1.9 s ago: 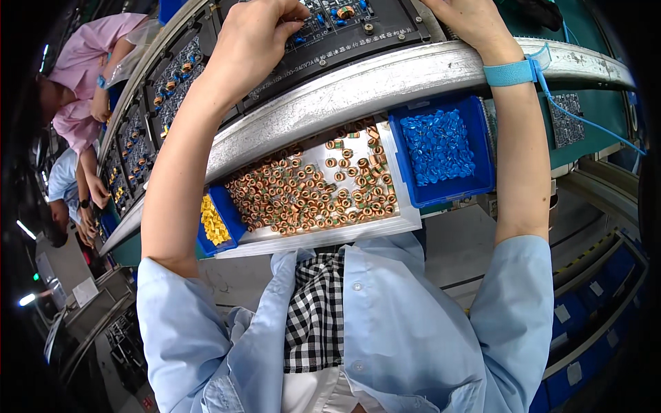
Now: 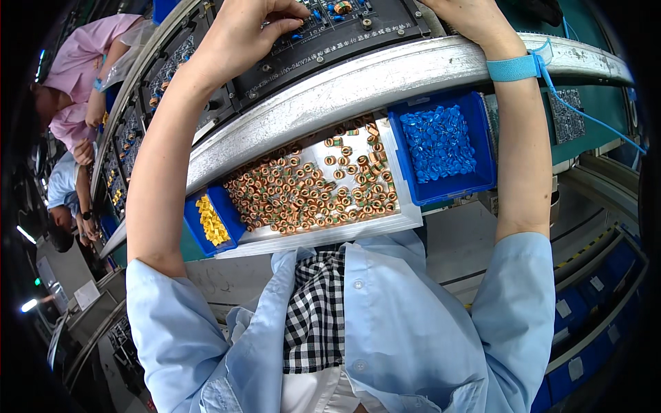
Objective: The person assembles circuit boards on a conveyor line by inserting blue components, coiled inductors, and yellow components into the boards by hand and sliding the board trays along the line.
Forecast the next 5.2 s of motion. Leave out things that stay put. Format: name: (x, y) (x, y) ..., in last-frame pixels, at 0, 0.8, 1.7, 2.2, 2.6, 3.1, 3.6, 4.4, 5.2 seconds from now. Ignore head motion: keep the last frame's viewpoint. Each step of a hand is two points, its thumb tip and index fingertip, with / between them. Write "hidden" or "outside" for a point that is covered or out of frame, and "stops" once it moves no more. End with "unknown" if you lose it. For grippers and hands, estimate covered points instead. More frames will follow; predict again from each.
left hand: (300, 21)/(311, 12) (300, 23)/(307, 10) (295, 26)/(305, 18) (256, 89)/(247, 75) (242, 103)/(234, 92) (236, 107)/(228, 99) (227, 204)/(222, 195) (222, 210)/(221, 206) (221, 207)/(220, 197)

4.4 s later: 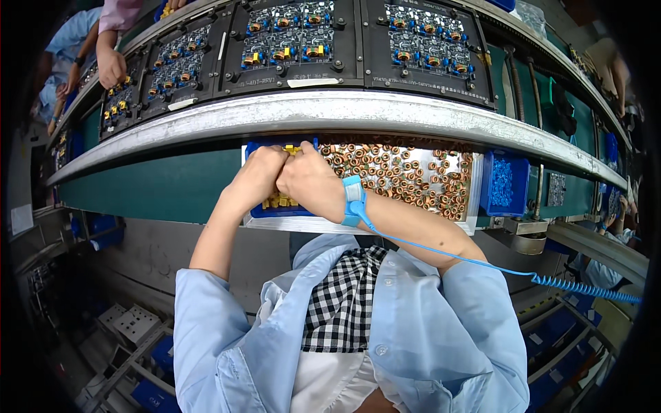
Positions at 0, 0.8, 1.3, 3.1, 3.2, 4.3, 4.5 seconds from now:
yellow box component: hidden hidden (484, 69) (470, 72) (468, 70) stops
left hand: (283, 172)/(282, 168) (282, 169)/(284, 159) (278, 178)/(280, 167) (295, 174)/(297, 160) (295, 175)/(298, 161) (297, 180)/(302, 171) (295, 178)/(298, 168)
right hand: (293, 182)/(297, 180) (309, 186)/(302, 173) (481, 78)/(477, 72) (473, 73)/(473, 70) (473, 73)/(472, 69) (469, 72)/(467, 66) (469, 69)/(469, 64)

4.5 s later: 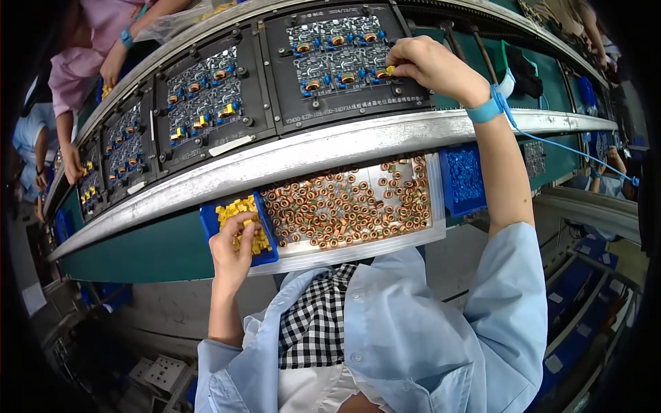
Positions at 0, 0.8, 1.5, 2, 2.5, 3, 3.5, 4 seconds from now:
yellow box component: (248, 223) (293, 106) (315, 75) hidden hidden hidden hidden hidden
left hand: (252, 229)/(253, 218) (296, 115)/(296, 93) (309, 79)/(309, 71) (302, 77)/(301, 75) (300, 80)/(297, 77) (304, 79)/(300, 82) (310, 80)/(306, 83) (304, 79)/(301, 79)
right hand: (399, 68)/(398, 62) (421, 51)/(419, 43) (431, 61)/(430, 57) (430, 63)/(428, 60) (428, 63)/(426, 60) (435, 67)/(433, 65) stops

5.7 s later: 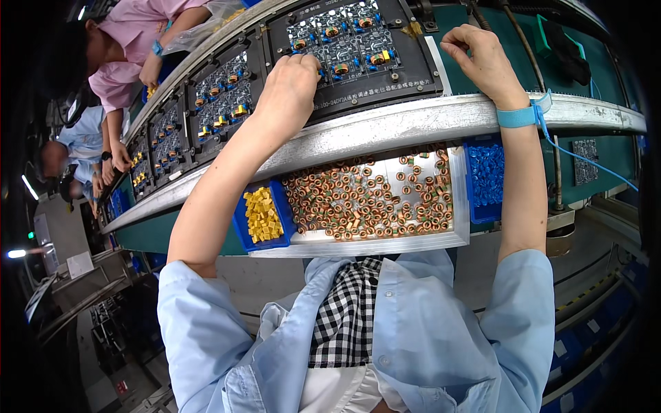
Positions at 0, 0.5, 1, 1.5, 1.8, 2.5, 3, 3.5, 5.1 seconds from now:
left hand: (307, 77)/(311, 71) (311, 76)/(309, 68) (307, 80)/(307, 69) (310, 77)/(311, 67) (310, 77)/(311, 68) (314, 78)/(313, 68) (228, 103)/(228, 103) (197, 145)/(199, 143) (197, 147)/(199, 144)

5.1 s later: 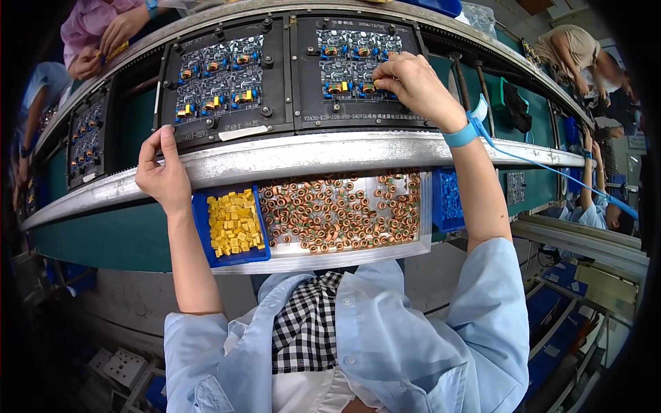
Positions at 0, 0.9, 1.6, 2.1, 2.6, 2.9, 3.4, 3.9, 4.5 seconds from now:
right hand: (379, 79)/(381, 78) (382, 85)/(382, 80) (379, 84)/(379, 81) (380, 86)/(378, 81) (384, 87)/(384, 85) (385, 86)/(383, 84) (381, 88)/(377, 82) (428, 80)/(430, 78) (548, 151)/(547, 194)

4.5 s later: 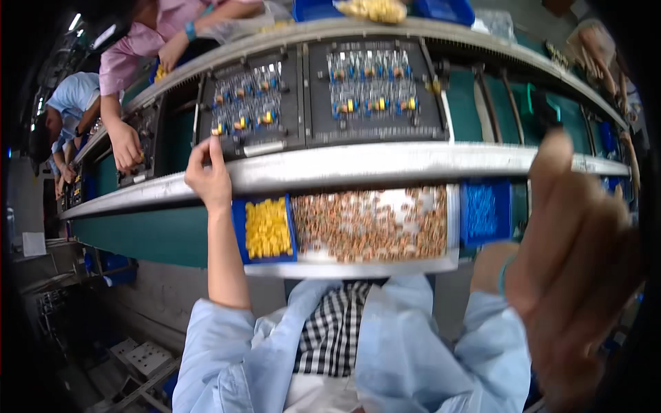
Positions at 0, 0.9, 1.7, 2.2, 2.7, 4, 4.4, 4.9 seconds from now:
black tray of circuit boards: (372, 88) (372, 88) (372, 88) (372, 88) (372, 88) (374, 85) (358, 86) (319, 91)
black board tray with white label: (249, 101) (249, 101) (249, 101) (249, 101) (249, 101) (249, 101) (249, 101) (208, 124)
right hand: (515, 122)/(527, 173) (458, 124)/(471, 166) (406, 113)/(420, 145) (386, 116)/(399, 157) (383, 117)/(394, 171) (444, 92)/(445, 85) (431, 93)/(432, 86) (394, 97)/(391, 88)

